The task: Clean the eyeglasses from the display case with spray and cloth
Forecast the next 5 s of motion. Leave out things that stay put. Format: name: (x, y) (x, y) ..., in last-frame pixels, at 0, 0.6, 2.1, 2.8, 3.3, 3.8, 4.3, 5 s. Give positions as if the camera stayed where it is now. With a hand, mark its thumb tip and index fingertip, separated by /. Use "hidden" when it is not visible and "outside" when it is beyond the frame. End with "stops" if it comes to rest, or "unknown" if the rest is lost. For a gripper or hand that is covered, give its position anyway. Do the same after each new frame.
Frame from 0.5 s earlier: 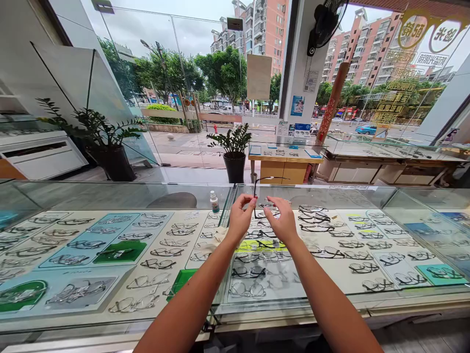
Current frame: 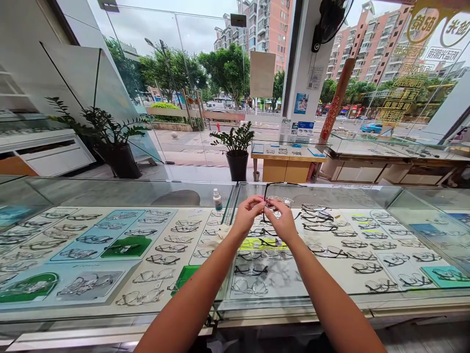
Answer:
black-framed eyeglasses: (267, 199) (272, 202) (268, 208) (277, 200) stops
small spray bottle: (217, 200) (217, 200) (242, 205) (250, 211) (238, 196) (216, 200) stops
beige cleaning cloth: (223, 232) (223, 232) (223, 232) (223, 232) (223, 232) (223, 232) (223, 232) (235, 218)
left hand: (266, 203)/(263, 206) (263, 202)/(264, 200) (243, 191)/(247, 213) (260, 202)/(252, 219) (245, 194)/(244, 201) (223, 202)/(219, 198) (234, 194)/(234, 189) (236, 206)/(233, 208)
right hand: (265, 208)/(263, 202) (268, 205)/(267, 203) (265, 208)/(260, 215) (274, 201)/(268, 207) stops

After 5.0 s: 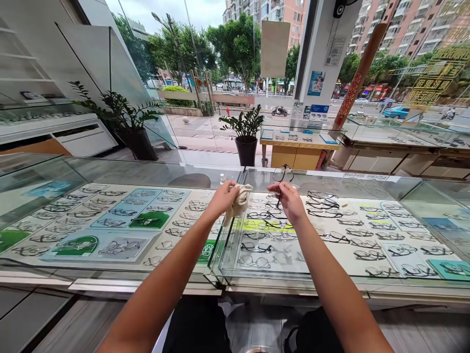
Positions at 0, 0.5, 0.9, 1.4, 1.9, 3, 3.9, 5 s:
black-framed eyeglasses: (281, 184) (281, 183) (275, 186) (272, 186) (271, 187) (265, 192) stops
beige cleaning cloth: (240, 199) (249, 187) (250, 182) (246, 184) (254, 183) (249, 180) (254, 183) (260, 180)
left hand: (242, 188)/(238, 191) (251, 174)/(248, 171) (242, 170)/(244, 172) (244, 176)/(247, 175) (252, 185)/(256, 180) (259, 183)/(262, 189) (259, 188)/(262, 192) (263, 186)/(264, 190)
right hand: (279, 183)/(275, 188) (277, 184)/(274, 189) (273, 187)/(269, 193) (270, 190)/(268, 197) (268, 191)/(265, 198) (264, 196)/(261, 205) (262, 200)/(260, 208) (267, 194)/(264, 202)

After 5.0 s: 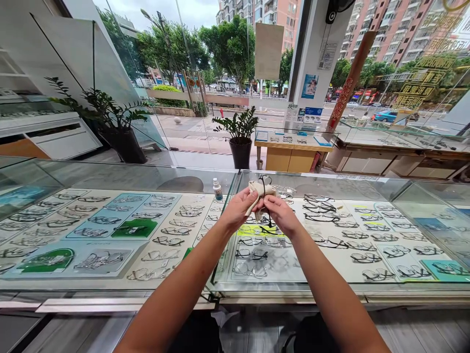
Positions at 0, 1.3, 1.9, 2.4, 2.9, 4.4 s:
black-framed eyeglasses: (265, 198) (263, 198) (261, 199) (259, 198) (258, 199) (273, 193)
beige cleaning cloth: (259, 191) (259, 192) (257, 193) (258, 194) (256, 196) (243, 200)
left hand: (260, 192)/(261, 195) (256, 187)/(260, 194) (255, 185)/(258, 198) (253, 185)/(257, 193) (252, 184)/(256, 195) (237, 177)/(247, 181)
right hand: (264, 200)/(261, 208) (262, 200)/(258, 209) (259, 202)/(255, 211) (258, 203)/(254, 214) (257, 204)/(253, 214) (275, 193)/(268, 200)

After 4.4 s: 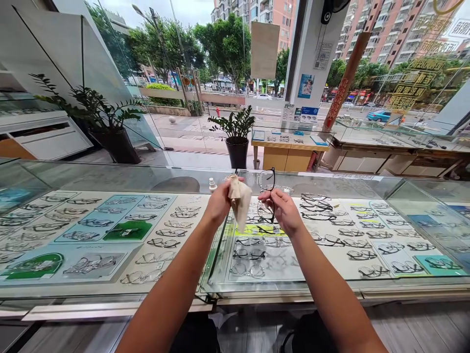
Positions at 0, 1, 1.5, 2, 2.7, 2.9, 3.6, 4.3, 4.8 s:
black-framed eyeglasses: (269, 192) (270, 188) (269, 189) (267, 190) (272, 187) (267, 187) (277, 187) (264, 188) (266, 193)
beige cleaning cloth: (239, 200) (257, 214) (256, 214) (254, 212) (259, 206) (255, 205) (230, 182) (244, 194) (244, 194)
left hand: (233, 176)/(243, 181) (265, 196)/(268, 193) (265, 194)/(264, 192) (261, 193)/(255, 187) (268, 203)/(258, 184) (264, 196)/(255, 188) (227, 181)/(235, 174) (258, 199)/(241, 171) (263, 201)/(253, 182)
right hand: (271, 193)/(265, 200) (267, 192)/(260, 195) (266, 192)/(258, 195) (264, 194)/(257, 197) (271, 190)/(262, 192) (265, 193)/(258, 197) (282, 186)/(275, 190) (273, 194)/(268, 203) (274, 195)/(269, 199)

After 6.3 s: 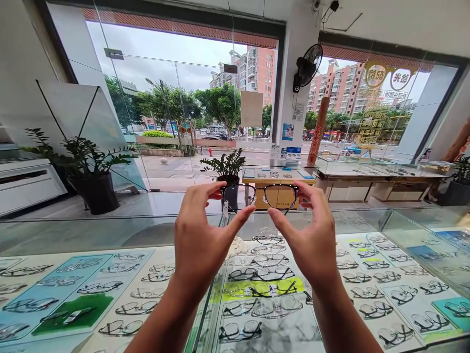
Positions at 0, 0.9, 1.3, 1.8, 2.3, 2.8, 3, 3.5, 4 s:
right hand: (274, 208)/(293, 182) (274, 209)/(287, 183) (276, 209)/(288, 182) (275, 209)/(286, 182) (275, 208)/(287, 182) (276, 206)/(288, 182) (275, 205)/(286, 180) (292, 190)/(286, 185) (292, 191)/(288, 188)

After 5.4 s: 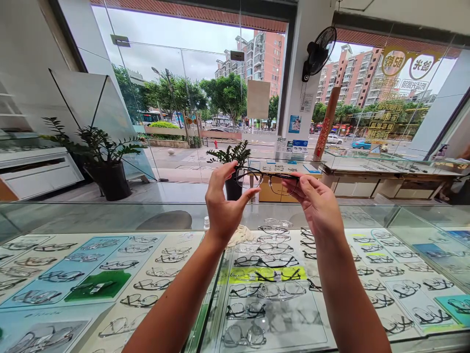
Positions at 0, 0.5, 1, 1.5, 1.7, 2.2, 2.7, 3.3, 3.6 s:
black-framed eyeglasses: (266, 179) (269, 194) (271, 199) (271, 192) (268, 188) (268, 183) (298, 217) (333, 246) (333, 247)
left hand: (259, 189)/(237, 163) (266, 202)/(264, 171) (266, 208)/(262, 171) (272, 198)/(268, 202) (273, 196)/(270, 199) (276, 198)/(271, 200) (300, 223)/(293, 226) (331, 258)/(329, 258) (332, 260)/(328, 259)
right hand: (301, 176)/(292, 175) (275, 197)/(274, 199) (272, 202)/(271, 204) (273, 194)/(273, 196) (270, 194)/(269, 195) (274, 196)/(268, 196) (324, 227)/(316, 226) (364, 254)/(371, 245) (362, 253)/(371, 244)

